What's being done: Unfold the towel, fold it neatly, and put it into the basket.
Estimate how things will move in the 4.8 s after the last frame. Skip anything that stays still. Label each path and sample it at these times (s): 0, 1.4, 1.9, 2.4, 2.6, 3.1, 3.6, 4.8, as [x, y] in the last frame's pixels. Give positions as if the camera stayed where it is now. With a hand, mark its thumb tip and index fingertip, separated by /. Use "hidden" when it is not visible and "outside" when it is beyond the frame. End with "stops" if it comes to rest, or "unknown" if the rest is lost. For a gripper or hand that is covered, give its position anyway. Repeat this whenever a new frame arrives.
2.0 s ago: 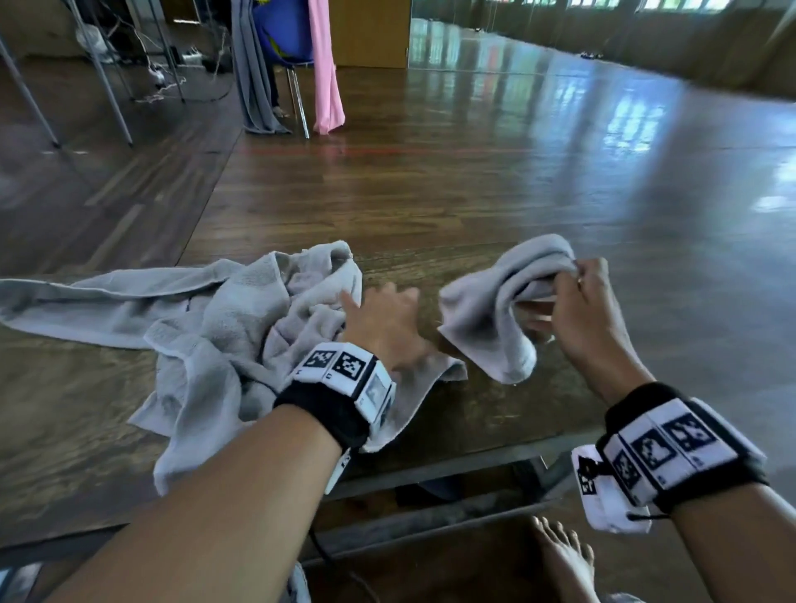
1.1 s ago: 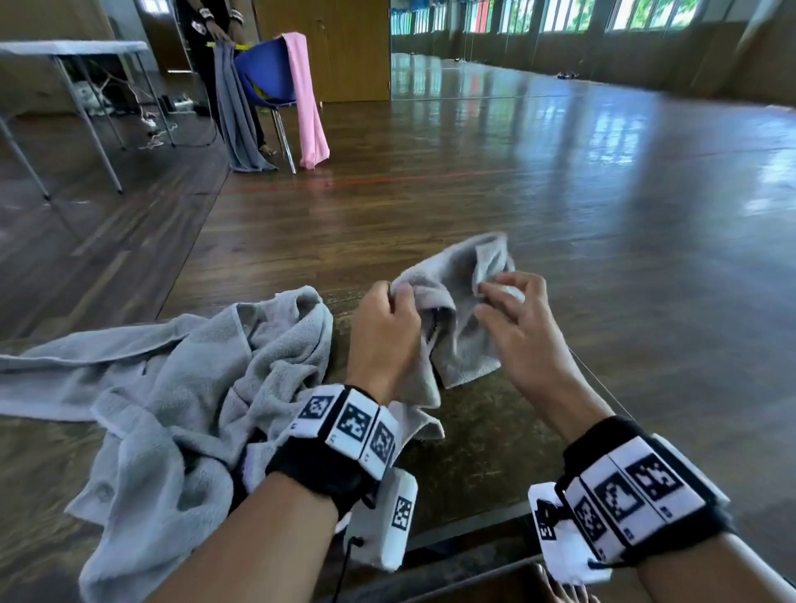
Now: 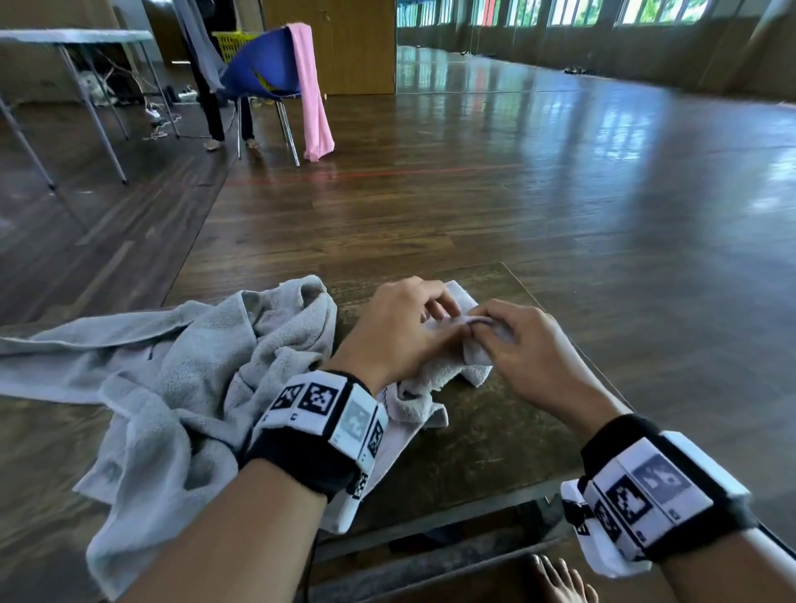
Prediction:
small gray towel with checkered stripe: [450, 351] [464, 355] [450, 389] [436, 256] [395, 213] [428, 249] [438, 294] [462, 377]
left hand: [477, 323]/[458, 314] [401, 312]/[391, 342] [421, 350]/[402, 375] [411, 218]/[416, 240] [349, 230]/[355, 237] [348, 207]/[359, 204] [362, 285]/[348, 316] [356, 318]/[353, 357]
right hand: [473, 325]/[462, 331] [533, 303]/[526, 317] [459, 351]/[465, 369] [448, 189]/[454, 219] [460, 183]/[465, 207] [530, 219]/[516, 215] [522, 310]/[511, 307] [607, 322]/[596, 356]

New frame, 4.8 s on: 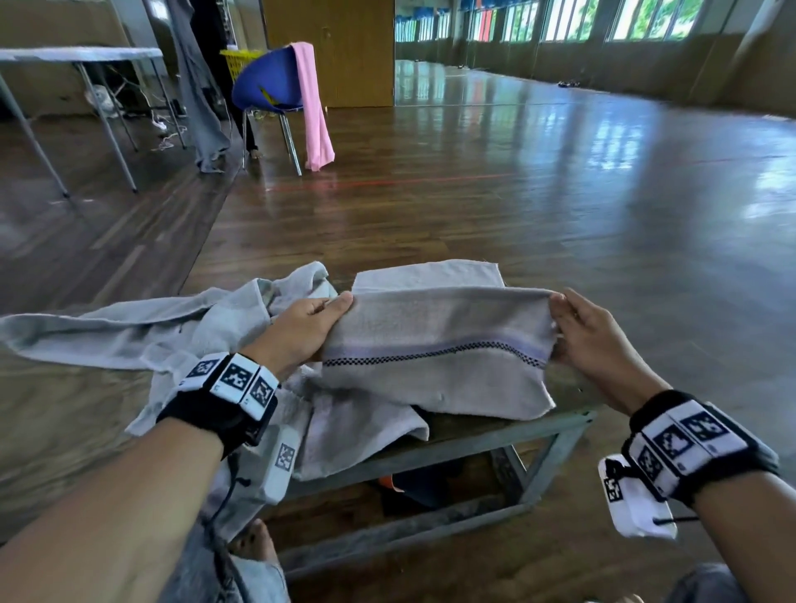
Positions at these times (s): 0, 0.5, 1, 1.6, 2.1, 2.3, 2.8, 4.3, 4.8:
small gray towel with checkered stripe: [438, 338] [444, 345] [450, 377] [454, 377] [460, 359] [464, 368] [455, 362] [458, 359] [461, 357]
left hand: [354, 292]/[351, 325] [363, 289]/[358, 328] [379, 286]/[371, 312] [401, 272]/[401, 277] [468, 286]/[468, 273] [475, 297]/[463, 293] [457, 288]/[448, 291] [464, 275]/[455, 281] [465, 278]/[458, 278]
right hand: [550, 293]/[541, 319] [534, 362]/[531, 335] [553, 293]/[546, 310] [497, 318]/[506, 302] [458, 286]/[468, 279] [460, 303]/[457, 301] [454, 291]/[452, 291] [458, 283]/[457, 284] [464, 282]/[462, 284]

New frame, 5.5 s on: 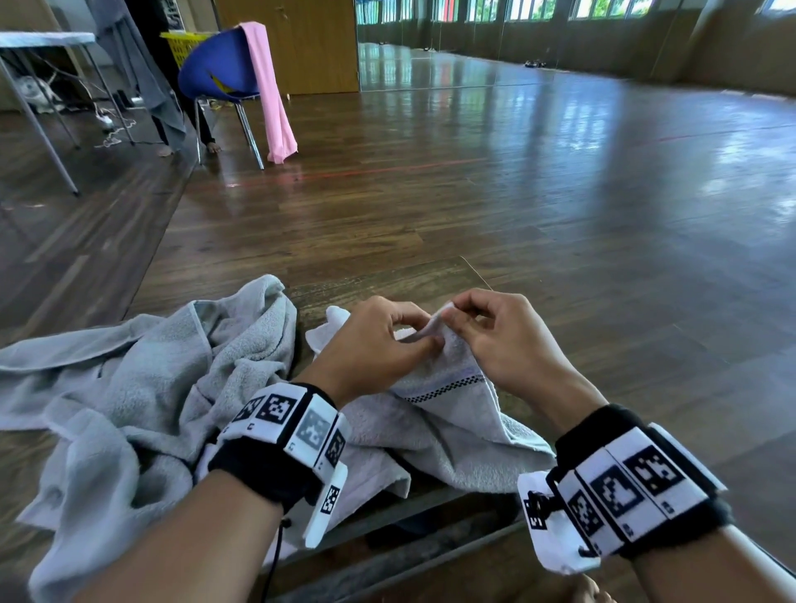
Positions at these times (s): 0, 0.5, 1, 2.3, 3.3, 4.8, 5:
small gray towel with checkered stripe: [445, 404] [450, 387] [444, 385] [447, 244] [433, 358] [418, 346] [420, 345]
left hand: [440, 338]/[444, 337] [390, 330]/[371, 342] [345, 319]/[339, 320] [316, 222]/[310, 224] [335, 316]/[321, 330] [292, 356]/[303, 363] [322, 354]/[297, 379]
right hand: [442, 307]/[440, 320] [543, 261]/[537, 266] [569, 279]/[566, 294] [623, 223]/[613, 222] [513, 303]/[520, 315] [549, 370]/[553, 374] [520, 357]/[538, 380]

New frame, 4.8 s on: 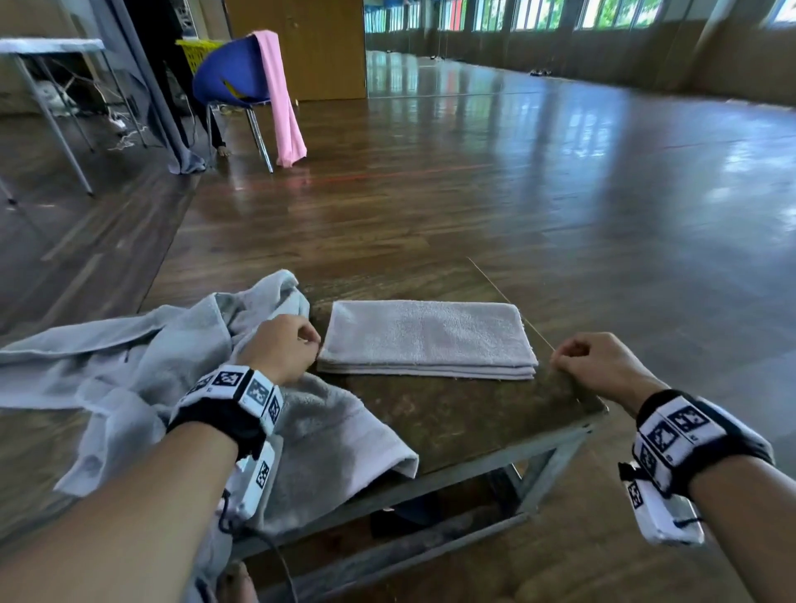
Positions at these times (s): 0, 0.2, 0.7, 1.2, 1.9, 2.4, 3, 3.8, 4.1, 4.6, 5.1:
small gray towel with checkered stripe: [427, 337] [428, 337] [424, 338] [424, 339] [427, 340] [432, 350] [440, 367] [439, 369] [442, 369] [441, 367] [441, 352]
left hand: [308, 344]/[319, 351] [336, 343]/[312, 367] [325, 351]/[307, 372] [320, 352]/[312, 355] [358, 374]/[361, 362] [375, 388]/[374, 383] [437, 377]/[422, 337] [421, 404]/[383, 330] [417, 408]/[377, 329] [408, 356]/[380, 328] [388, 355]/[375, 347]
right hand: [552, 362]/[555, 366] [523, 349]/[541, 372] [517, 357]/[525, 352] [530, 362]/[532, 364] [540, 373]/[510, 366] [505, 367]/[491, 379] [430, 393]/[427, 342] [438, 399]/[480, 328] [463, 387]/[516, 329] [435, 375]/[463, 385] [469, 349]/[474, 351]

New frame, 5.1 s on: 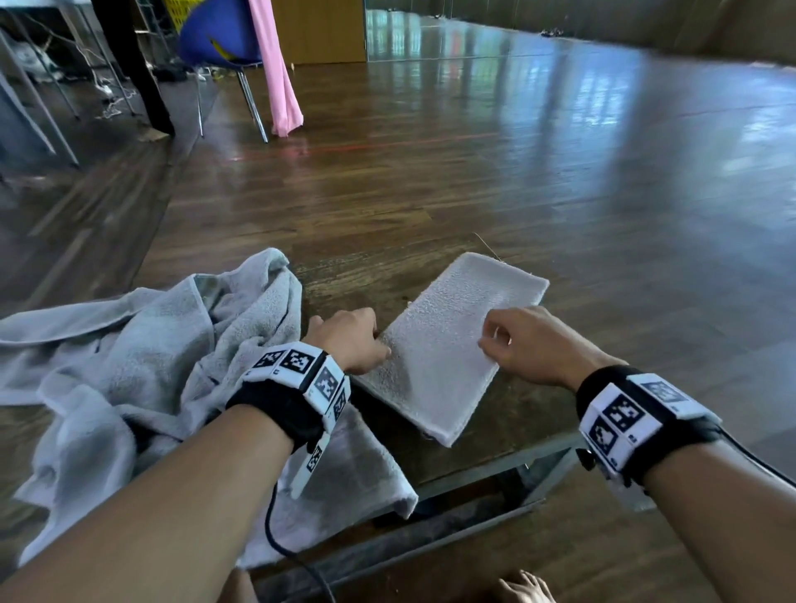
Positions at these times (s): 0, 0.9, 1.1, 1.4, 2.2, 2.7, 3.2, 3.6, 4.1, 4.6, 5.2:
small gray towel with checkered stripe: [448, 342] [449, 324] [456, 316] [448, 303] [432, 375] [436, 377] [447, 367] [436, 368] [433, 367] [433, 366] [423, 357]
left hand: [388, 344]/[375, 334] [375, 377]/[418, 353] [409, 326]/[409, 319] [406, 285]/[395, 299] [395, 314]/[381, 334] [402, 329]/[368, 315] [423, 343]/[423, 335] [443, 359]/[428, 315] [456, 397]/[426, 318] [443, 404]/[403, 311] [411, 323]/[367, 344]
right hand: [479, 339]/[485, 341] [521, 386]/[474, 339] [511, 399]/[472, 329] [472, 356]/[467, 345] [479, 349]/[478, 358] [489, 338]/[488, 310] [484, 325]/[499, 336] [448, 361]/[440, 321] [443, 356]/[452, 315] [443, 355]/[466, 312] [435, 346]/[477, 314]

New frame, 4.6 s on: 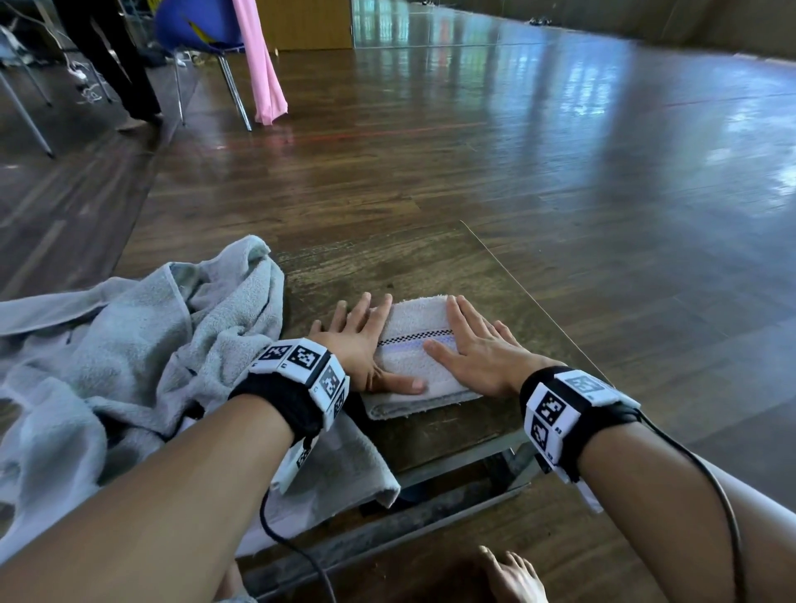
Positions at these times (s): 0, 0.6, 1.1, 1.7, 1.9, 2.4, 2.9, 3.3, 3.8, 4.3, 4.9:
small gray towel with checkered stripe: [417, 353] [407, 345] [417, 312] outside outside outside outside outside outside outside outside
left hand: [426, 391]/[386, 298] [394, 310]/[350, 333] [408, 286]/[389, 267] outside outside outside outside outside outside outside outside
right hand: [426, 342]/[450, 299] [419, 333]/[461, 301] [438, 272]/[469, 299] [102, 141]/[146, 225] outside outside outside outside outside outside outside

